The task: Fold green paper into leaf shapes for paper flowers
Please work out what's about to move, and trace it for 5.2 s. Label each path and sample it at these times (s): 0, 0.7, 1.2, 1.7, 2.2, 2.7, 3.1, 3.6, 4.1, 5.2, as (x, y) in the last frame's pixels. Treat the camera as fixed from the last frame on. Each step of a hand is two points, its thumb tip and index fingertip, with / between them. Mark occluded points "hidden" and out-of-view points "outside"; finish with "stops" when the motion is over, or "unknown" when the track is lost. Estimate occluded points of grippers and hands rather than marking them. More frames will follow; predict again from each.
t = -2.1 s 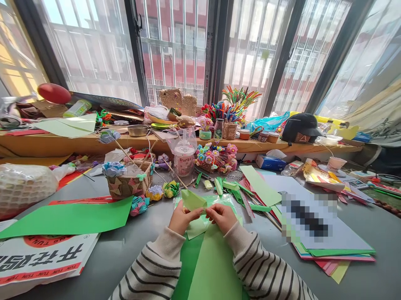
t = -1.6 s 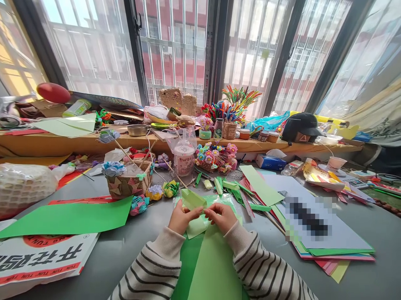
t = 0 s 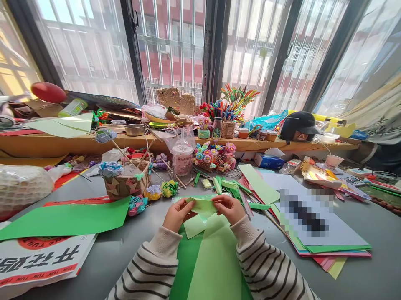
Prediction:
small light green paper piece: (203, 206) (205, 205) (205, 200) (203, 215) (206, 208) (207, 206) (207, 206) (204, 210) stops
left hand: (196, 201)/(195, 199) (198, 204)/(197, 201) (201, 206)/(192, 200) (201, 204)/(201, 204) (199, 203)/(197, 201) (199, 204)/(197, 202) (200, 203)/(198, 203) (200, 200)/(200, 207) (201, 205)/(199, 205) (203, 207)/(202, 205)
right hand: (214, 204)/(211, 202) (215, 202)/(214, 199) (210, 204)/(208, 209) (211, 214)/(210, 218) (210, 209)/(209, 209) (215, 202)/(213, 201) (215, 202)/(212, 201) (213, 206)/(207, 205) (213, 204)/(211, 206) (211, 205)/(213, 208)

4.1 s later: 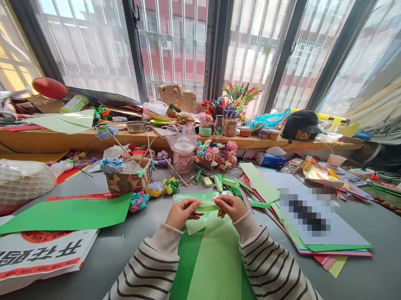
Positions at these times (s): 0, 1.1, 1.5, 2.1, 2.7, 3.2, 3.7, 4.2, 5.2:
left hand: (202, 202)/(200, 203) (204, 205)/(204, 202) (202, 201)/(198, 201) (212, 211)/(208, 214) (213, 215)/(211, 215) (207, 206)/(205, 205) (208, 206)/(205, 207) (210, 210)/(207, 210) (209, 209)/(207, 211)
right hand: (214, 201)/(212, 203) (213, 202)/(215, 206) (212, 203)/(213, 195) (211, 202)/(214, 208) (209, 205)/(210, 207) (210, 204)/(211, 209) (209, 207)/(211, 212) (211, 206)/(213, 215) (210, 208)/(213, 218)

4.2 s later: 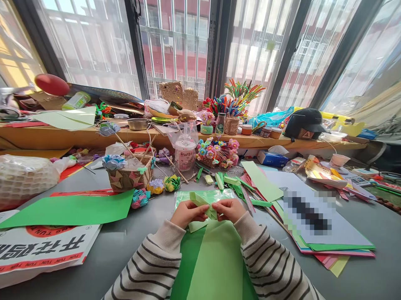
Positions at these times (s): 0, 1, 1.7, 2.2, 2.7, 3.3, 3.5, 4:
small light green paper piece: (203, 204) (204, 205) (210, 214) (209, 210) (211, 209) (212, 205) (212, 202) (207, 204)
left hand: (211, 207)/(208, 207) (210, 207)/(208, 208) (214, 216)/(213, 221) (213, 207)/(213, 214) (216, 212)/(212, 219) (216, 212)/(214, 216) (213, 208)/(211, 216) (204, 208)/(199, 215)
right hand: (212, 204)/(214, 213) (211, 205)/(214, 215) (211, 205)/(211, 209) (211, 201)/(212, 206) (211, 199)/(216, 208) (215, 195)/(218, 202) (218, 193)/(220, 202) (215, 199)/(219, 207)

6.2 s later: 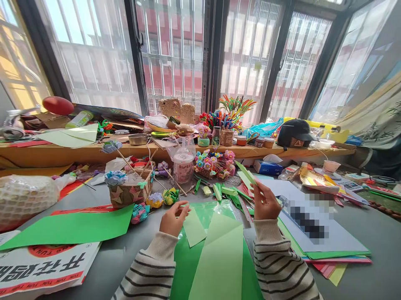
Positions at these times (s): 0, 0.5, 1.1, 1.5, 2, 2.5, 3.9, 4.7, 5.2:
small light green paper piece: (246, 176) (216, 195) stops
small light green paper piece: (194, 227) (193, 226) (198, 210) (204, 208) (205, 209) (202, 211) (212, 237) (212, 233) (207, 224)
left hand: (189, 206)/(188, 204) (193, 226)/(186, 209) (193, 204)/(191, 202) (199, 210)/(196, 209) (199, 207)/(199, 212) (197, 207)/(201, 210) (211, 223)/(212, 228) (209, 220)/(211, 226) (205, 214)/(205, 220)
right hand: (250, 189)/(249, 183) (220, 214)/(213, 215) (208, 217)/(207, 212) (212, 211)/(213, 207) (214, 208)/(209, 203) (214, 214)/(202, 209) (207, 215)/(208, 220) (207, 214)/(208, 219) (207, 217)/(210, 226)

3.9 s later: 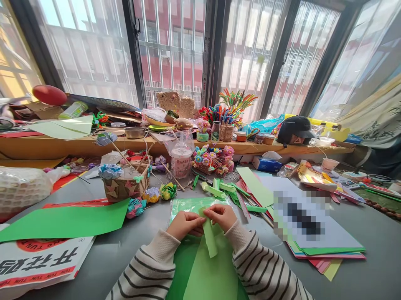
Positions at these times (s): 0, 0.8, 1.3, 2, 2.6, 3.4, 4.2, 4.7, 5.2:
small light green paper piece: (209, 233) (209, 230) (205, 220) (203, 217) (201, 213) (202, 216) (208, 236) (211, 227) (212, 232)
left hand: (208, 219)/(210, 224) (206, 216)/(208, 222) (202, 210)/(202, 216) (200, 208)/(199, 214) (197, 206)/(194, 213) (198, 209)/(195, 210) (204, 216)/(201, 220) (202, 212)/(199, 216) (204, 213)/(204, 216)
right hand: (204, 212)/(205, 216) (204, 210)/(205, 215) (205, 213)/(207, 222) (204, 215)/(205, 224) (203, 213)/(205, 220) (200, 217)/(206, 224) (204, 210)/(208, 215) (205, 213)/(205, 216) (205, 217)/(206, 221)

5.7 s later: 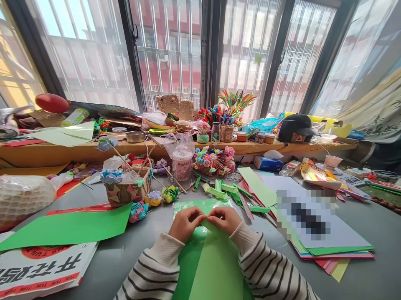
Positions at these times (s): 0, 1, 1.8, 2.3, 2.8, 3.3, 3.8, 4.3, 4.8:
small light green paper piece: (212, 227) (217, 207) (214, 205) (204, 226) (206, 230) (209, 222) (207, 215) (204, 208) (204, 210)
left hand: (206, 216)/(206, 219) (188, 202)/(186, 206) (211, 227)/(213, 220) (204, 211)/(202, 212) (206, 214)/(204, 216) (204, 209)/(202, 208) (202, 210)/(201, 212) (194, 205)/(193, 207) (193, 205)/(193, 206)
right hand: (208, 218)/(206, 221) (217, 206)/(217, 210) (210, 207)/(214, 215) (204, 219)/(208, 225) (209, 209)/(209, 211) (208, 212)/(206, 216) (210, 211)/(207, 214) (217, 206)/(214, 210) (214, 205)/(213, 207)

